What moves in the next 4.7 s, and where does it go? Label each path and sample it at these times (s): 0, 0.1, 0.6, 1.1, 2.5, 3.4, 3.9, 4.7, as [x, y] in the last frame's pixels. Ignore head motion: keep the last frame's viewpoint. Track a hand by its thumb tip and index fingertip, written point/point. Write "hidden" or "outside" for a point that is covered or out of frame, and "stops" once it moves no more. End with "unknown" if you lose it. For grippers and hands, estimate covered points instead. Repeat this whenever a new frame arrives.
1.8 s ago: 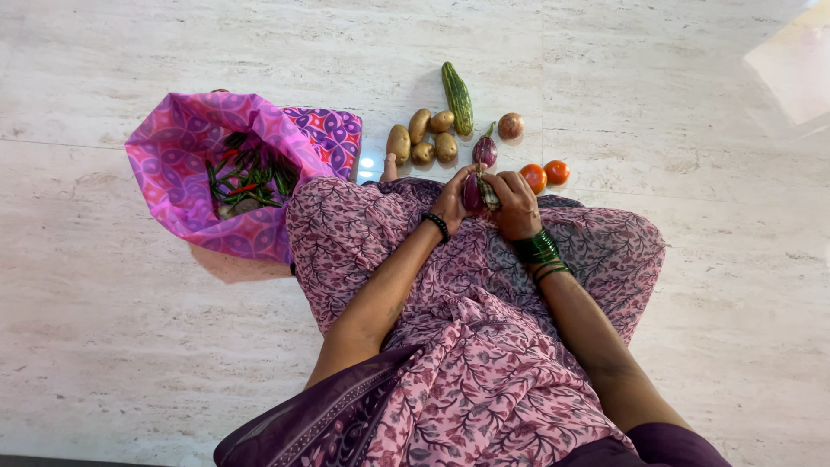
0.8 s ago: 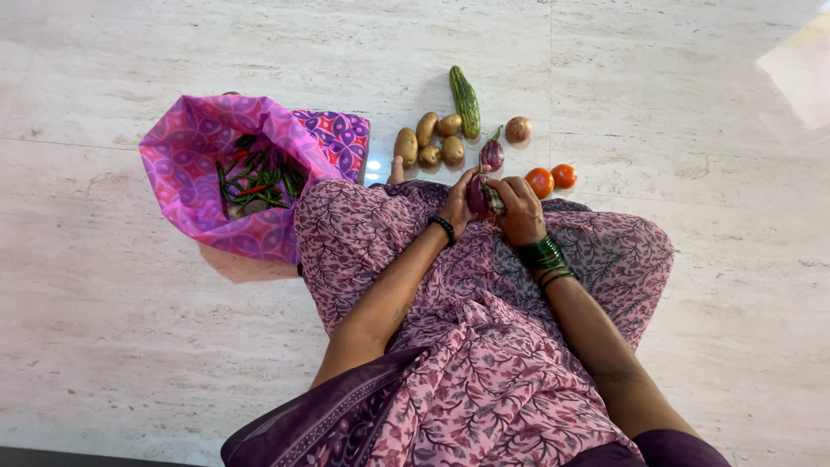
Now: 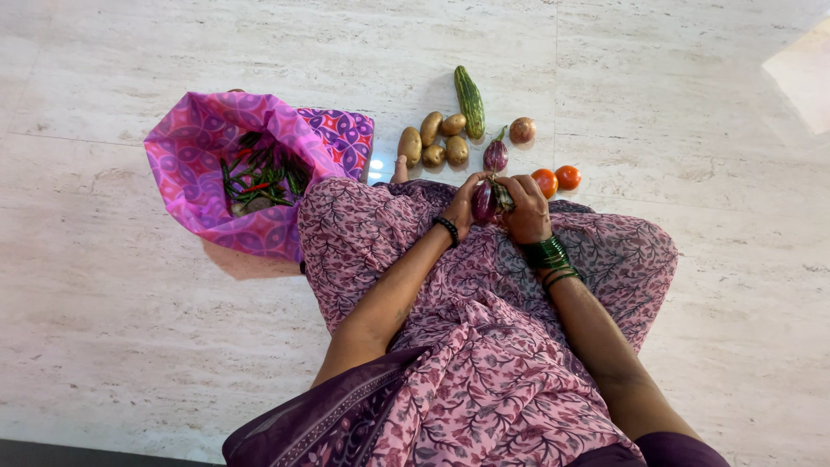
small purple eggplant: [484, 202] [477, 193] [484, 204] [487, 207] [482, 197] [475, 188] stops
left hand: [477, 176]/[494, 176] [468, 168]/[485, 168] [480, 180]/[495, 179] [484, 182]/[501, 184] [476, 177]/[491, 171] [466, 166]/[479, 158] [462, 169]/[476, 164] [468, 171]/[482, 164]
right hand: [505, 202]/[499, 178] [497, 210]/[495, 183] [499, 205]/[498, 179] [506, 201]/[501, 178] [499, 204]/[498, 181] [500, 202]/[490, 178] [493, 206]/[485, 180] [489, 210]/[488, 181]

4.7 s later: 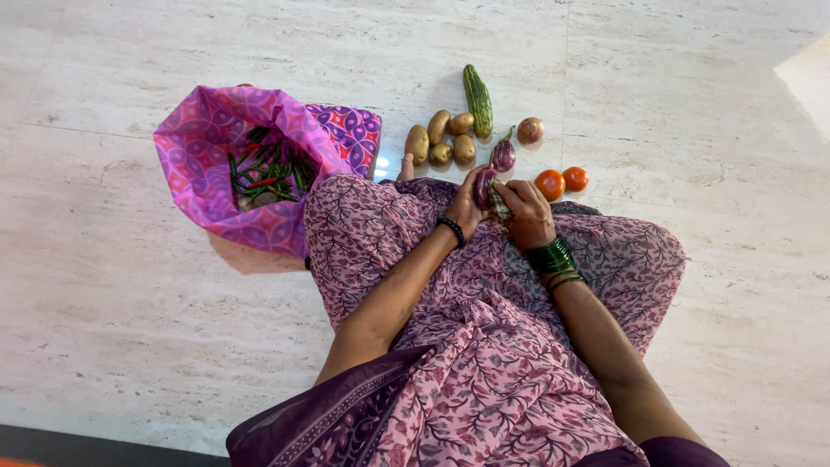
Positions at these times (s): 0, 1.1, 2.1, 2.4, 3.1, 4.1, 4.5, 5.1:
small purple eggplant: [484, 189] [488, 183] [482, 177] [502, 193] [496, 194] [492, 194] [488, 180] [508, 172]
green checked cloth: [499, 202] [504, 197] [499, 202] [532, 187] [517, 191] [510, 194] [493, 192] [536, 188]
left hand: [476, 172]/[491, 166] [476, 166]/[493, 159] [472, 166]/[484, 151] [492, 178]/[509, 170] [488, 177]/[504, 167] [489, 181]/[505, 169] [478, 165]/[493, 155] [474, 165]/[496, 153]
right hand: [498, 211]/[496, 182] [504, 208]/[504, 177] [507, 199]/[498, 180] [528, 183]/[528, 165] [514, 184]/[511, 169] [513, 200]/[509, 174] [497, 201]/[482, 180] [510, 187]/[520, 158]

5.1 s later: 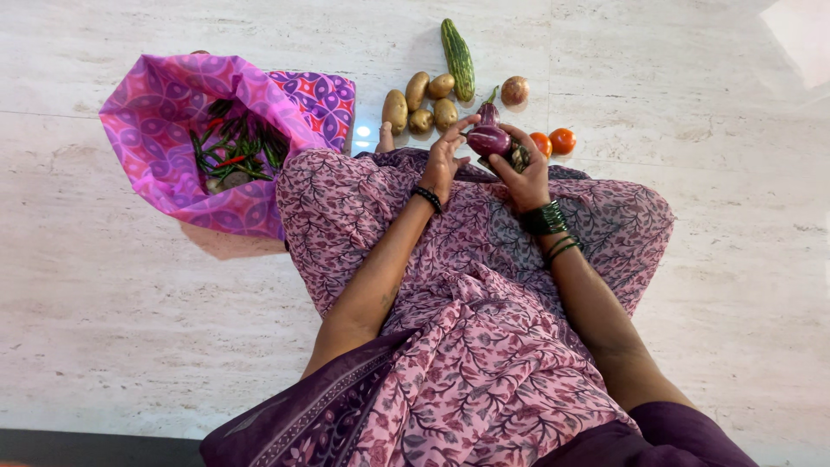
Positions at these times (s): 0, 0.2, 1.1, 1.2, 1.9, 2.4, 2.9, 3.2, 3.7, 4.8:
small purple eggplant: [488, 140] [489, 148] [484, 146] [486, 149] [479, 143] [465, 137] [471, 141] [474, 143] [471, 146] [476, 166]
green checked cloth: [517, 157] [516, 161] [515, 156] [529, 142] [518, 136] [472, 152] [493, 151] [519, 136] [478, 148] [493, 163]
left hand: [451, 133]/[474, 119] [452, 127]/[479, 135] [464, 133]/[481, 124] [465, 137]/[480, 130] [459, 131]/[474, 121] [446, 126]/[461, 109] [455, 131]/[468, 113] [461, 135]/[473, 117] [463, 134]/[475, 116] [468, 151]/[481, 139]
right hand: [490, 157]/[500, 125] [505, 154]/[497, 134] [510, 145]/[517, 125] [529, 132]/[536, 119] [504, 141]/[507, 134] [473, 152]/[467, 136] [495, 147]/[491, 127] [514, 137]/[524, 122] [487, 167]/[483, 149] [499, 171]/[495, 144]

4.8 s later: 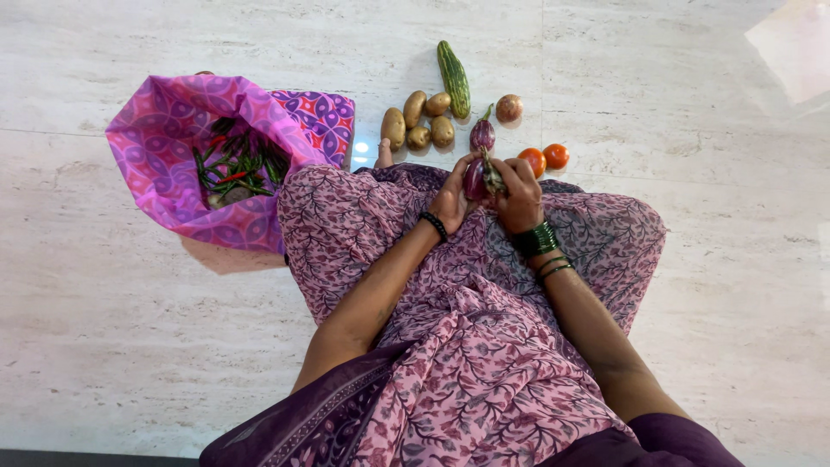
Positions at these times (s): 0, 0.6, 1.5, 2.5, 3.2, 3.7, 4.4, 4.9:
small purple eggplant: [476, 180] [470, 180] [457, 168] [461, 178] [457, 174] [466, 184] [472, 189] [462, 183]
green checked cloth: [493, 176] [478, 178] [465, 188] [473, 185] [468, 189] [481, 181] [489, 182] [475, 183]
left hand: [469, 166]/[480, 155] [464, 166]/[479, 158] [450, 155]/[462, 144] [459, 160]/[473, 154] [452, 161]/[465, 152] [462, 162]/[477, 158] [466, 169]/[481, 163] [461, 167]/[474, 155]
right hand: [499, 185]/[495, 159] [488, 187]/[475, 166] [473, 198]/[460, 177] [487, 193]/[469, 171] [481, 199]/[467, 176] [491, 195]/[484, 162] [496, 195]/[491, 162] [484, 187]/[473, 165]

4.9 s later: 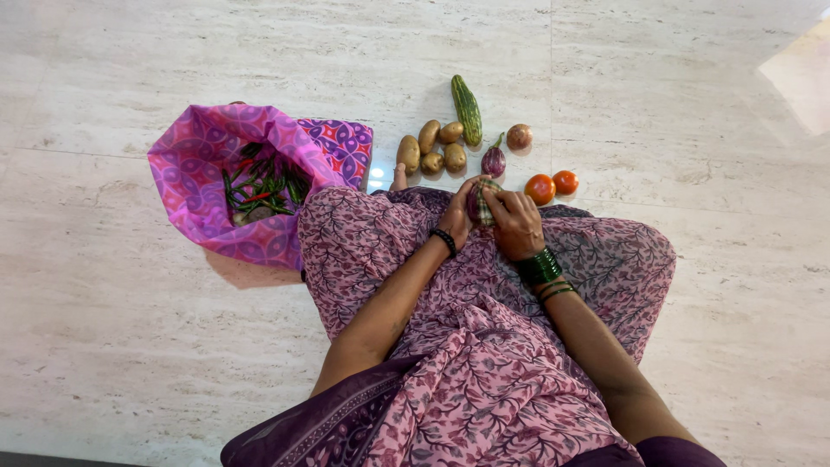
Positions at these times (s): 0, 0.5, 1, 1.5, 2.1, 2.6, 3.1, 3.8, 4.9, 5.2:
right hand: [496, 207]/[485, 186] [488, 215]/[476, 193] [498, 214]/[496, 182] [500, 214]/[489, 187] [497, 212]/[481, 190] [500, 215]/[489, 185] [502, 211]/[501, 181] [496, 208]/[485, 186] [498, 212]/[491, 185] [495, 212]/[481, 191]

